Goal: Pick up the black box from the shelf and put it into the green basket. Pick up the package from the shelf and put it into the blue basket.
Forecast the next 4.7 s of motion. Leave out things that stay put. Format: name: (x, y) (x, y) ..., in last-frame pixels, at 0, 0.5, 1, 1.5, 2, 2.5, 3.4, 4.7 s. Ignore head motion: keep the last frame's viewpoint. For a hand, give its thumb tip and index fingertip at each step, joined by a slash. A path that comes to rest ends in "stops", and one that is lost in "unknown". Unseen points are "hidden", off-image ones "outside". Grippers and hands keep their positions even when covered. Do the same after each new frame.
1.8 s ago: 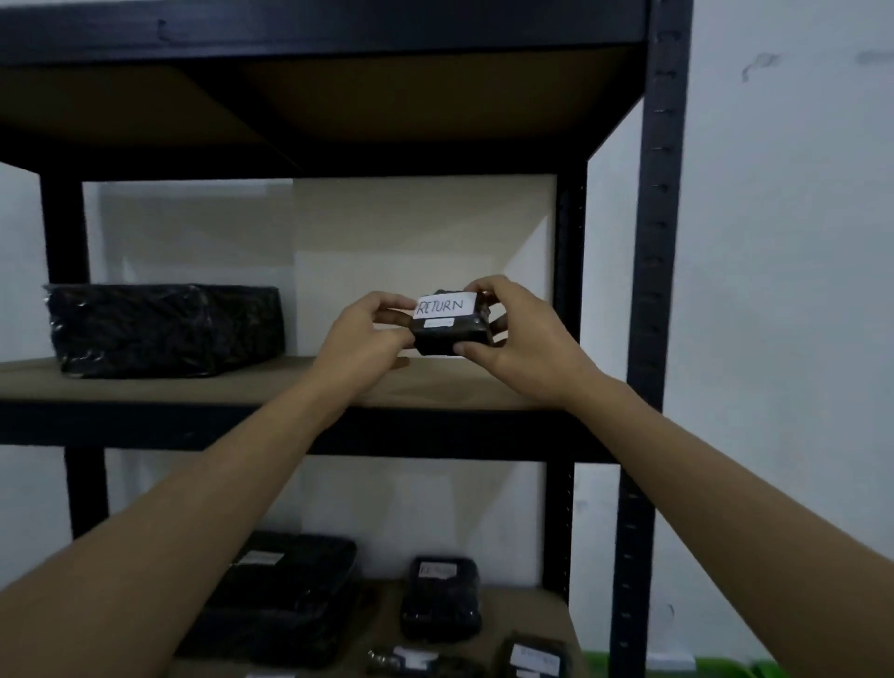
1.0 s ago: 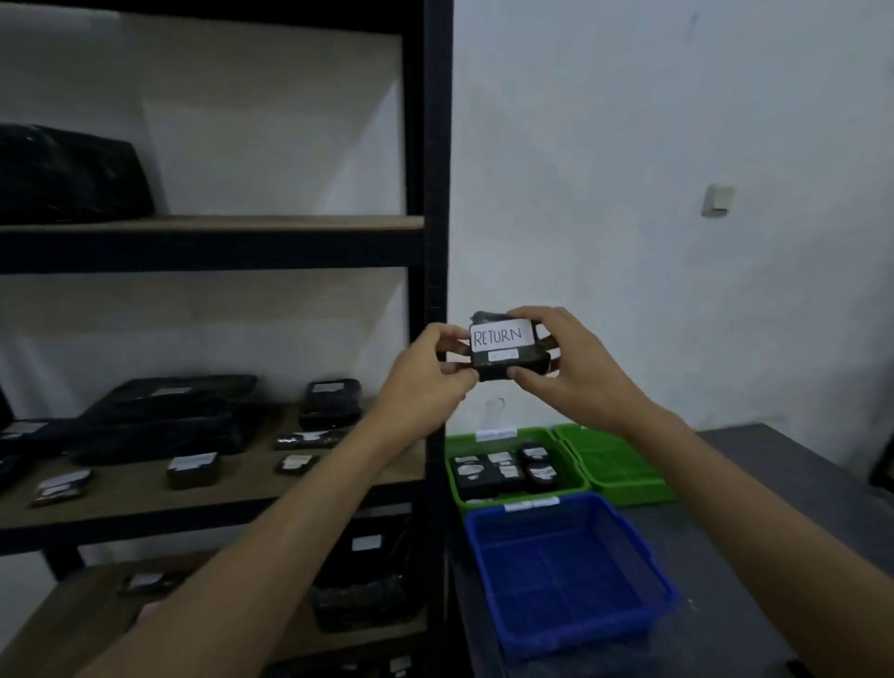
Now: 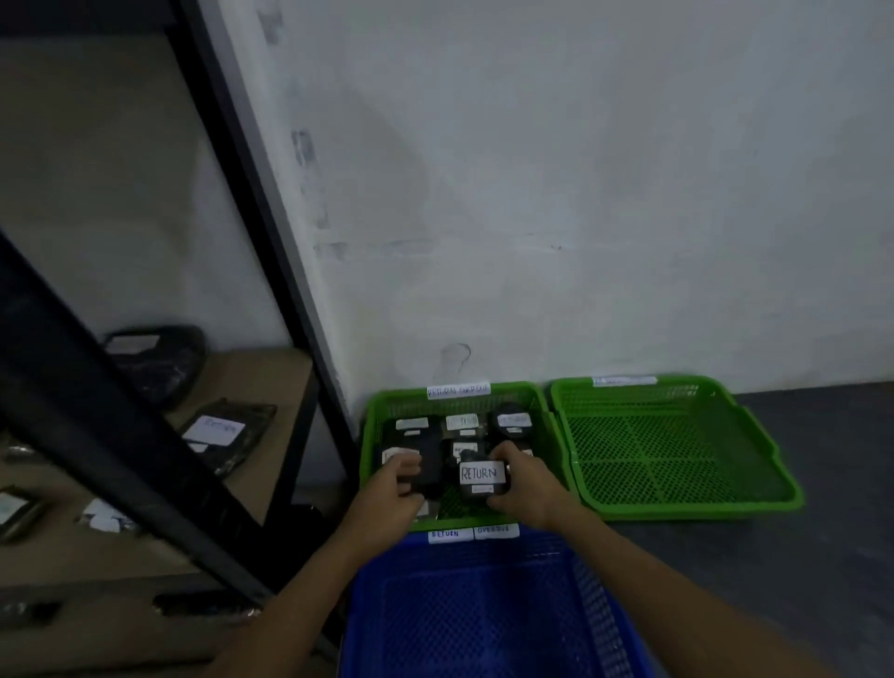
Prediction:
small black box with RETURN label: (483, 475) (471, 498) stops
left hand: (418, 498)/(425, 462) (440, 508)/(442, 483) (437, 506)/(436, 484) (404, 539)/(406, 505) outside outside outside outside
right hand: (488, 504)/(490, 465) (484, 512)/(481, 482) (485, 504)/(477, 482) (468, 508)/(465, 483) outside/(273, 676) outside outside outside

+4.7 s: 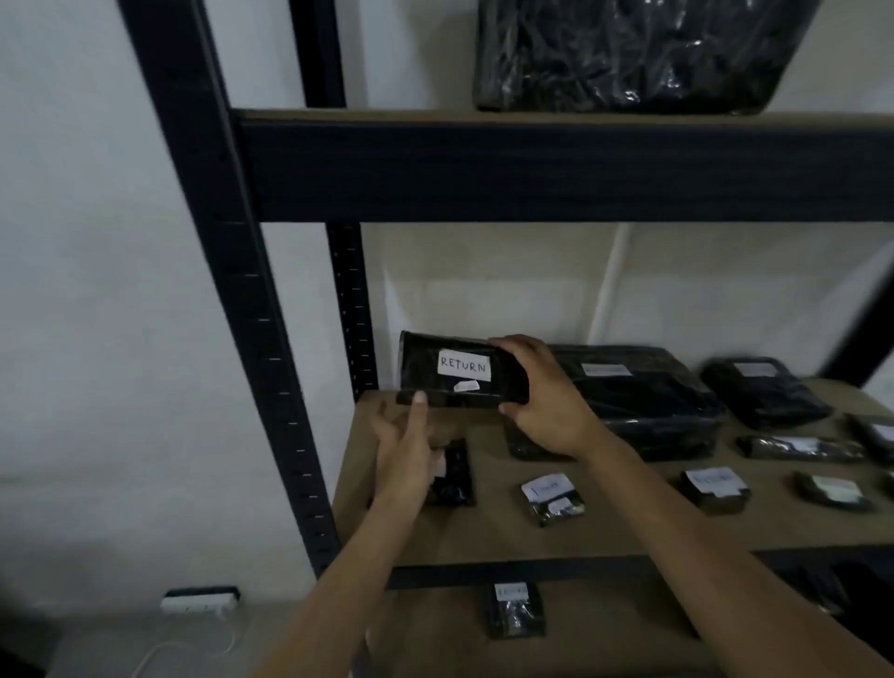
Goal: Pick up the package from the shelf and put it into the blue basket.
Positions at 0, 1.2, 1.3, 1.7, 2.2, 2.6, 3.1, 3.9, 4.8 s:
rectangular black package: (461, 372) outside outside outside outside outside outside outside outside
left hand: (424, 386)/(404, 394) outside outside outside outside outside outside outside outside
right hand: (501, 408)/(492, 341) outside outside outside outside outside outside outside outside/(889, 617)

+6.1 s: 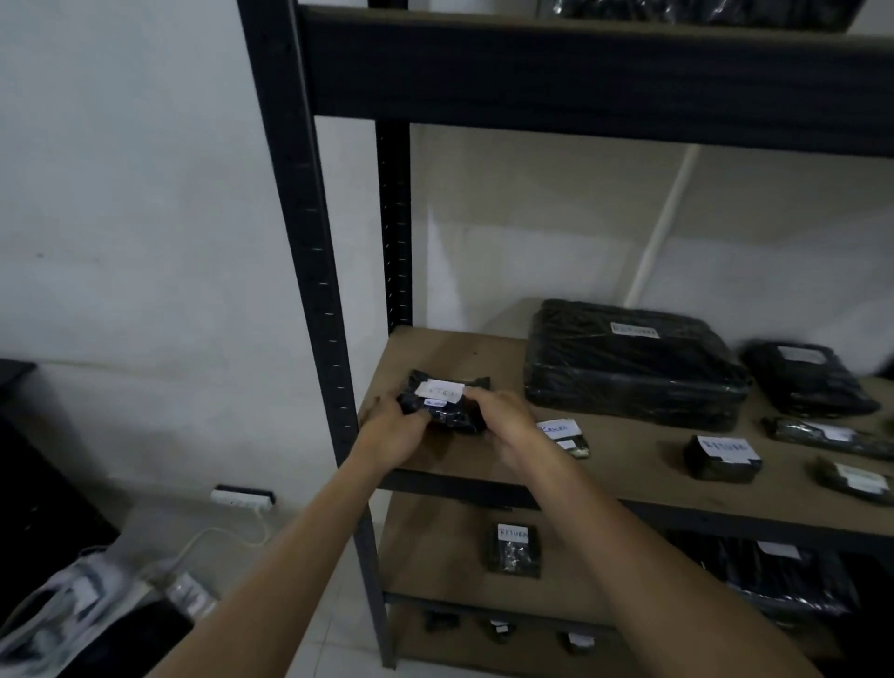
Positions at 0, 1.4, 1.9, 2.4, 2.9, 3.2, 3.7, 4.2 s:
flat black plastic-wrapped pouch: (444, 400) outside outside outside outside outside outside outside
left hand: (430, 409)/(424, 393) outside outside outside outside outside outside outside
right hand: (464, 391)/(465, 397) outside outside outside outside outside outside outside

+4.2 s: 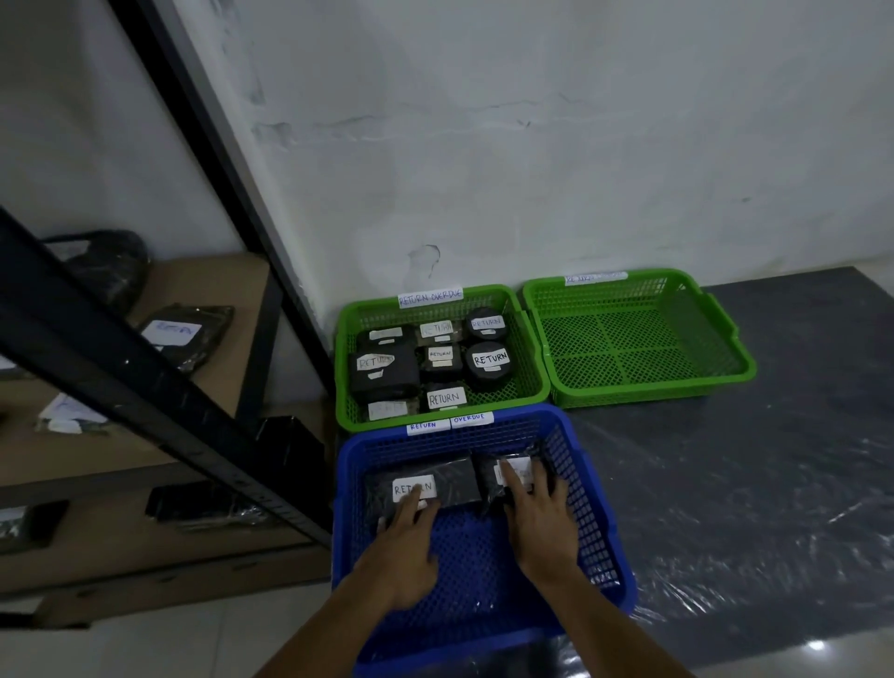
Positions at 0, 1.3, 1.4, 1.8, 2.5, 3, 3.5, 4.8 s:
small black block-shaped package: outside outside outside outside outside outside outside (356, 594)
left hand: (434, 552)/(434, 490) outside outside outside outside outside outside (198, 639)/(237, 582)
right hand: (512, 511)/(510, 457) outside outside outside outside outside outside (369, 600)/(404, 603)

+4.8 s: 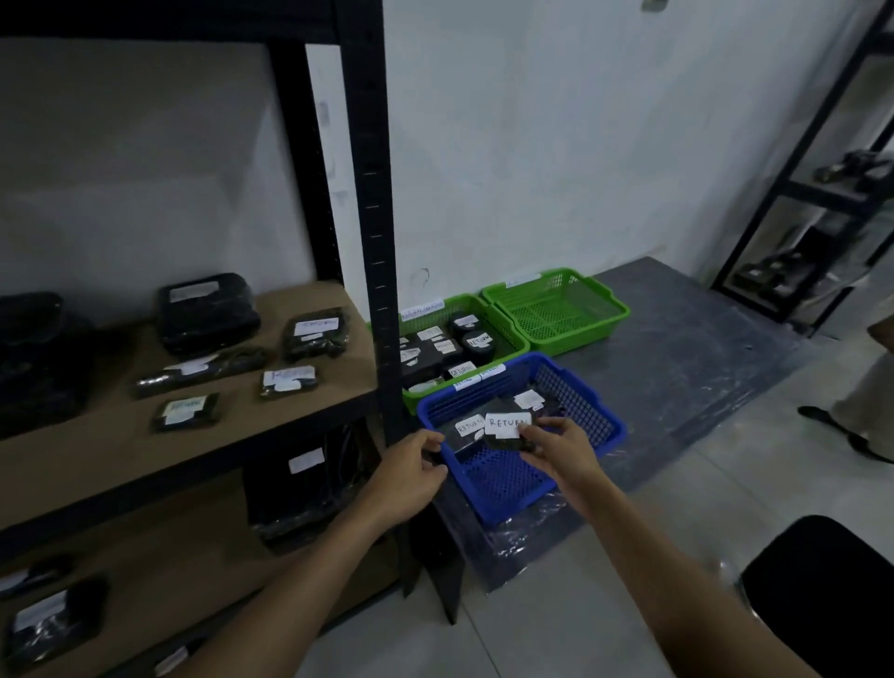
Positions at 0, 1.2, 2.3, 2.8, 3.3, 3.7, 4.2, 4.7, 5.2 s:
small black block-shaped package: (508, 429) (471, 458) stops
tiny wrapped package with Return label: outside outside outside outside outside outside outside (206, 495) (503, 458)
left hand: (445, 463)/(446, 437) (476, 458)/(477, 438) (279, 594)/(276, 566) outside outside outside outside (103, 540)/(120, 497) (429, 478)/(434, 449)
right hand: (519, 426)/(534, 427) (479, 454)/(488, 455) (310, 523)/(305, 524) outside outside outside outside (209, 497)/(243, 467) (511, 461)/(530, 446)

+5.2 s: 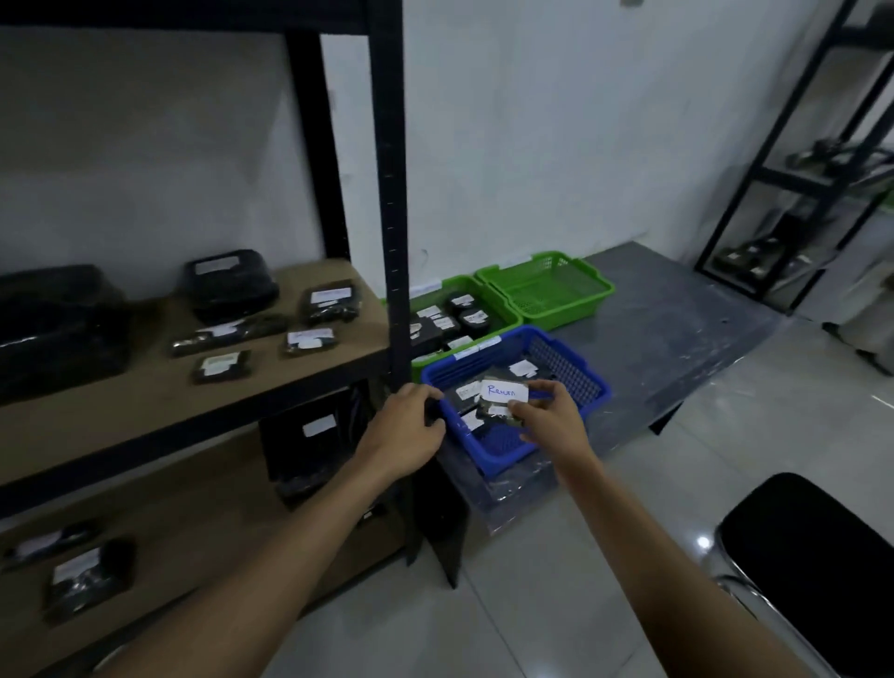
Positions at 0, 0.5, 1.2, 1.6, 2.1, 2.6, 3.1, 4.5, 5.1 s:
tiny wrapped package with Return label: (503, 400) (531, 367) (499, 414) (496, 416) hidden hidden hidden hidden (530, 412)
long thin wrapped package: (229, 333) (229, 333) (229, 333) (229, 333) (229, 333) (229, 333) (229, 333) (270, 342) (488, 390)
left hand: (440, 416)/(443, 393) (481, 387)/(477, 370) (494, 402)/(489, 390) (486, 403)/(479, 391) (450, 402)/(442, 384) (252, 464)/(244, 433) (173, 433)/(163, 404) (232, 407)/(223, 382) (445, 449)/(439, 426)
right hand: (510, 401)/(527, 389) (539, 365)/(547, 362) (512, 411)/(514, 404) (512, 410)/(513, 408) (483, 372)/(484, 374) (335, 398)/(338, 396) (252, 356)/(254, 349) (324, 337)/(307, 311) (528, 390)/(515, 369)

